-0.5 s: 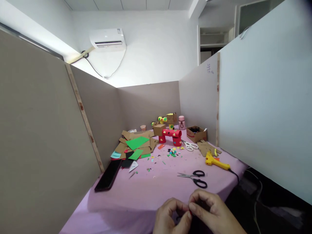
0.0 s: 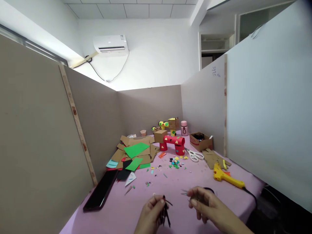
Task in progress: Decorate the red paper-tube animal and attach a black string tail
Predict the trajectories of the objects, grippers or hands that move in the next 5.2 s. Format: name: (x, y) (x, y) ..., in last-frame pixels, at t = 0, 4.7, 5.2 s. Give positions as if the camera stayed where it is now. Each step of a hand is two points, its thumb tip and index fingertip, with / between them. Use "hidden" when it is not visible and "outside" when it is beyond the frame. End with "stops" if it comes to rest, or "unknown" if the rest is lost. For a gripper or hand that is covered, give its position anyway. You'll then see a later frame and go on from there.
right hand: (189, 199)/(187, 197) (201, 131)/(202, 130) (168, 140)/(173, 130)

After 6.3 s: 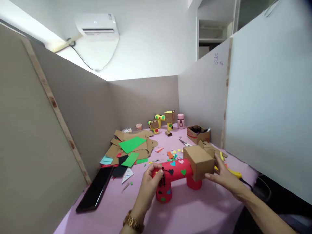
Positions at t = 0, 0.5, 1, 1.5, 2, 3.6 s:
black string tail: (163, 176) (153, 181) (146, 182) (147, 182) (146, 179) (144, 180)
left hand: (165, 170)/(162, 171) (155, 175)/(152, 176) (149, 179)/(150, 177) (151, 178)/(151, 172) (152, 170)/(152, 168) (155, 168)/(150, 165)
right hand: (205, 171)/(210, 151) (203, 172)/(197, 161) (204, 171)/(198, 159) (204, 172)/(198, 160) (204, 172)/(198, 160) (202, 171)/(214, 151)

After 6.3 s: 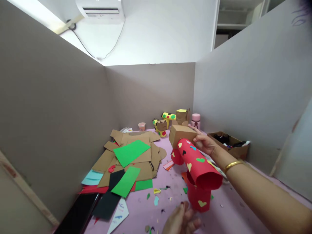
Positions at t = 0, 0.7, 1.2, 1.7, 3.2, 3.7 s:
red paper-tube animal with cardboard head: (191, 157) (182, 158) (182, 159) (181, 157) (176, 153) (175, 152)
yellow hot glue gun: (291, 221) (291, 221) (291, 221) (291, 221) (291, 221) (270, 209)
left hand: (183, 195)/(190, 201) (175, 188)/(173, 184) unknown
right hand: (195, 141)/(188, 124) (187, 141)/(185, 128) (185, 141)/(184, 130) (185, 141)/(184, 129) (198, 201)/(203, 205) outside/(274, 201)

